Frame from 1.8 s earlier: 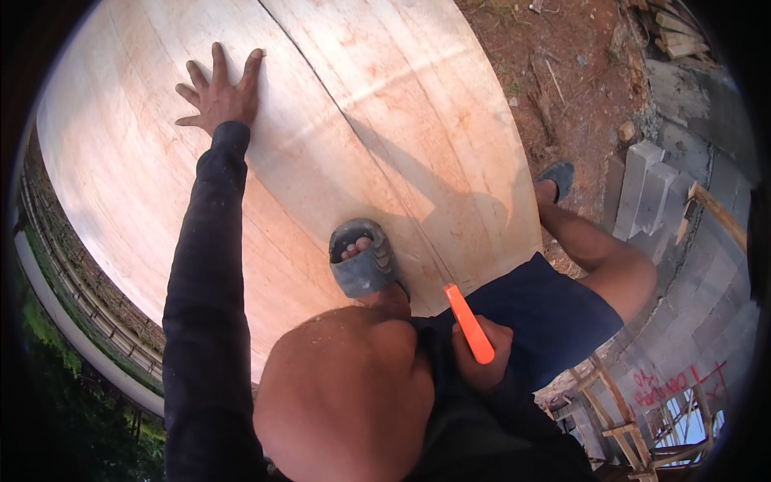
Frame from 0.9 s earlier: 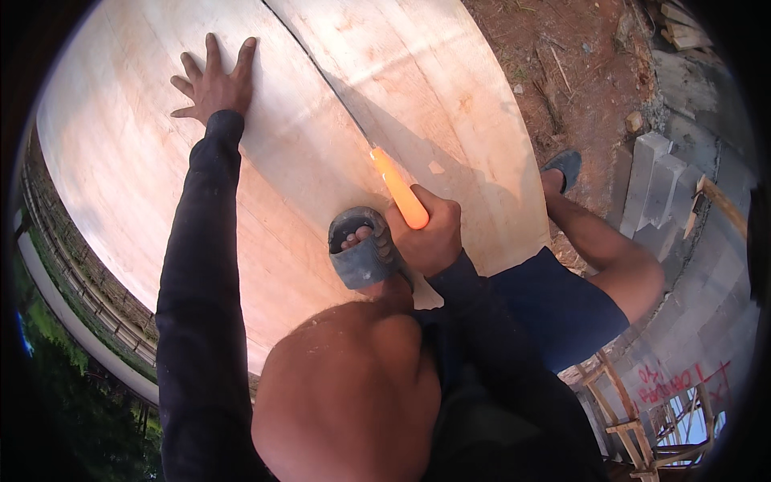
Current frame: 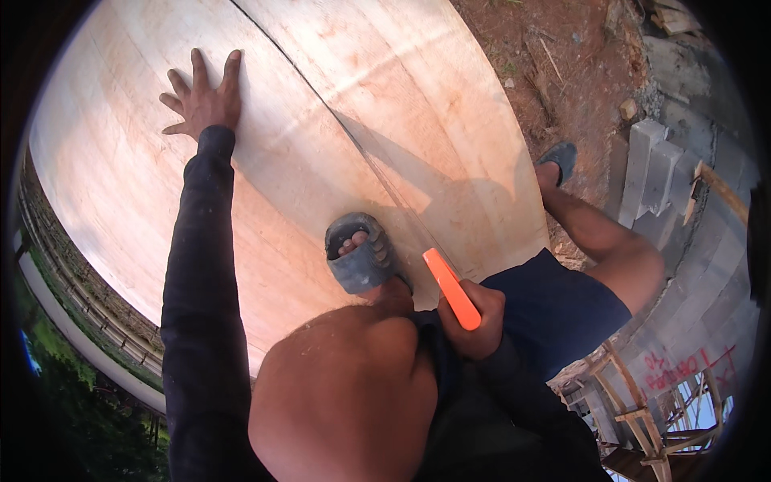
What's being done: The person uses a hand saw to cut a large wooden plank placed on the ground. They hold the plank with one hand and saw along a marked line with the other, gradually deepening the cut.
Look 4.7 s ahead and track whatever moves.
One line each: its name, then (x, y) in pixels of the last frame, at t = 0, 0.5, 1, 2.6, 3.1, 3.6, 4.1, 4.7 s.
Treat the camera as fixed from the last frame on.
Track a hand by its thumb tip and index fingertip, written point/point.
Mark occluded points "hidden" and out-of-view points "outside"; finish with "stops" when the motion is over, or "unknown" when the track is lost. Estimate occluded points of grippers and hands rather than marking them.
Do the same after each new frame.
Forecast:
hand saw with orange handle: (430, 255) (452, 294) (457, 301) (449, 291) (430, 248) (388, 204) (375, 177) (388, 202)
right hand: (440, 287)/(446, 291) (454, 322)/(460, 322) (459, 330)/(463, 327) (450, 313)/(455, 316) (439, 292)/(449, 290) (401, 260)/(414, 257) (389, 235)/(401, 235) (405, 259)/(417, 256)

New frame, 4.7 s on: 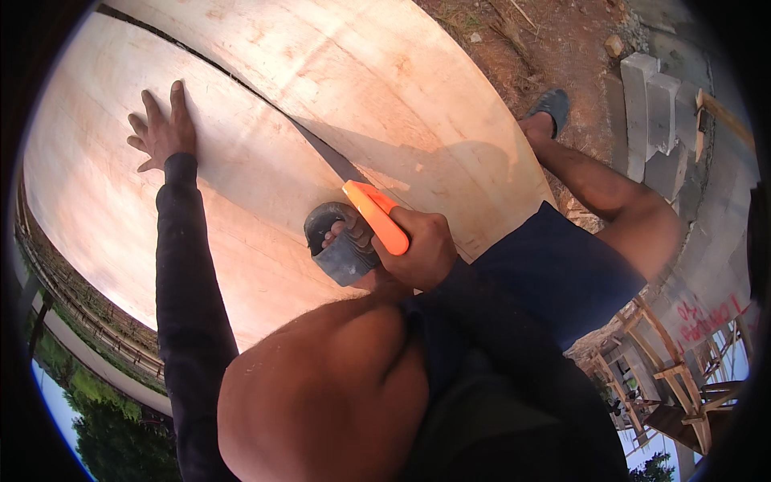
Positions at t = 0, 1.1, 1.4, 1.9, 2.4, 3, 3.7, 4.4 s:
hand saw with orange handle: (355, 187) (354, 179) (451, 284) (356, 169) (370, 178) (335, 194) (362, 167) (485, 292)
right hand: (383, 242)/(397, 238) (382, 235)/(398, 234) (453, 321)/(463, 317) (379, 206)/(392, 210) (387, 210)/(399, 215) (365, 235)/(384, 236) (392, 202)/(400, 204) (500, 322)/(506, 324)

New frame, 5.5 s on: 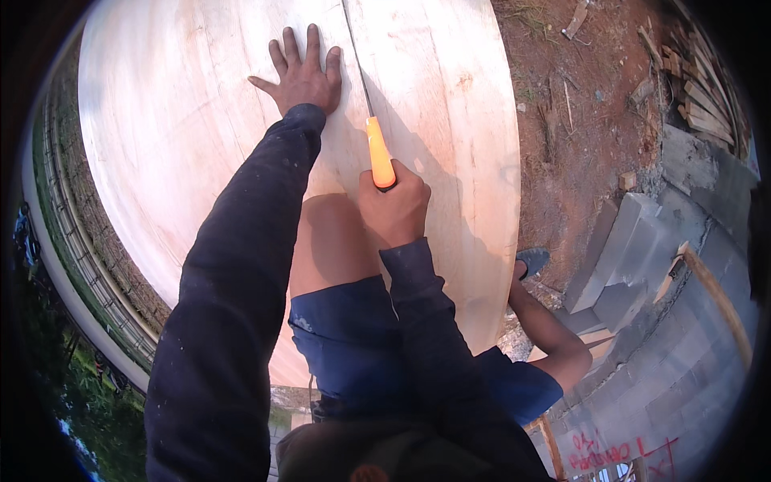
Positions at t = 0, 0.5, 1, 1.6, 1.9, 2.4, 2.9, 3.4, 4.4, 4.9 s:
hand saw with orange handle: (372, 122) (373, 120) (388, 215) (380, 200) (388, 249) (376, 147) (377, 131) (395, 200) (423, 317) (432, 336)
right hand: (377, 182)/(385, 194) (378, 189)/(388, 199) (389, 262)/(397, 269) (372, 251)/(381, 253) (384, 298)/(398, 304) (368, 205)/(375, 207) (374, 197)/(383, 204) (397, 252)/(404, 258) (418, 340)/(422, 345) (430, 361)/(431, 364)

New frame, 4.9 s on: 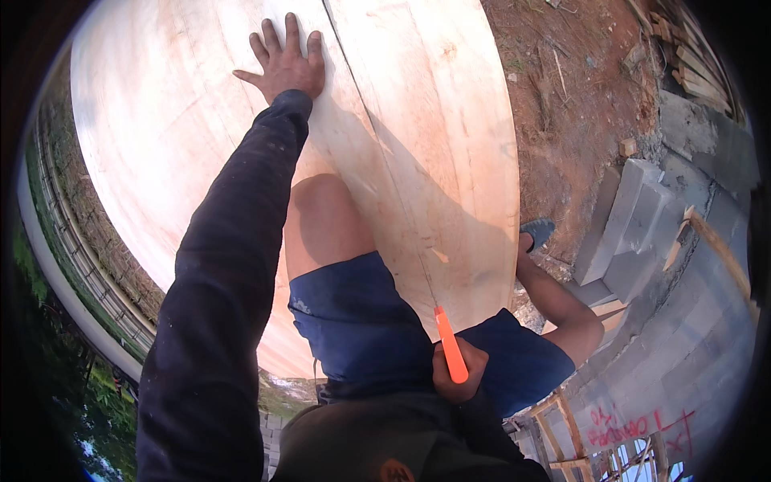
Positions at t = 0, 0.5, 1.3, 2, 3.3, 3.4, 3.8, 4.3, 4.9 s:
hand saw with orange handle: (440, 311) (433, 293) (396, 174) (385, 140) (440, 301) (440, 304) (429, 276) (419, 226) (430, 265)
right hand: (439, 337)/(440, 340) (434, 322)/(434, 326) (406, 227)/(412, 236) (398, 201)/(405, 211) (437, 325)/(440, 330) (439, 323)/(440, 327) (432, 306)/(432, 308) (423, 268)/(424, 272) (431, 295)/(433, 298)

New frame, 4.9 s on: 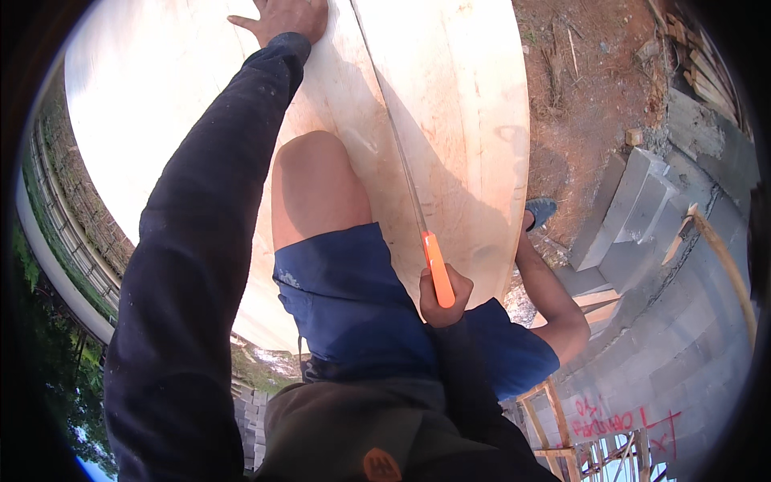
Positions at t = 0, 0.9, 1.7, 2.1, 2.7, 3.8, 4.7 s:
hand saw with orange handle: (428, 235) (406, 123) (437, 283) (406, 153) (426, 220) (422, 201) (425, 182)
right hand: (428, 268)/(429, 272) (409, 180)/(413, 190) (439, 312)/(437, 310) (417, 204)/(417, 209) (427, 256)/(428, 262) (424, 237)/(431, 246) (428, 233)/(428, 239)

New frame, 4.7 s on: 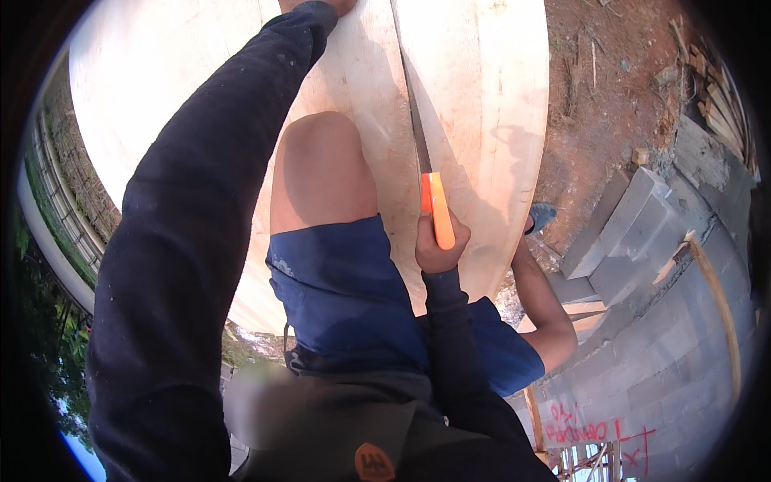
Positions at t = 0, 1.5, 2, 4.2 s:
hand saw with orange handle: (430, 176) (438, 280) (439, 289) (396, 145)
right hand: (428, 227)/(428, 234) (434, 302)/(437, 306) (437, 307)/(437, 311) (378, 205)/(367, 201)

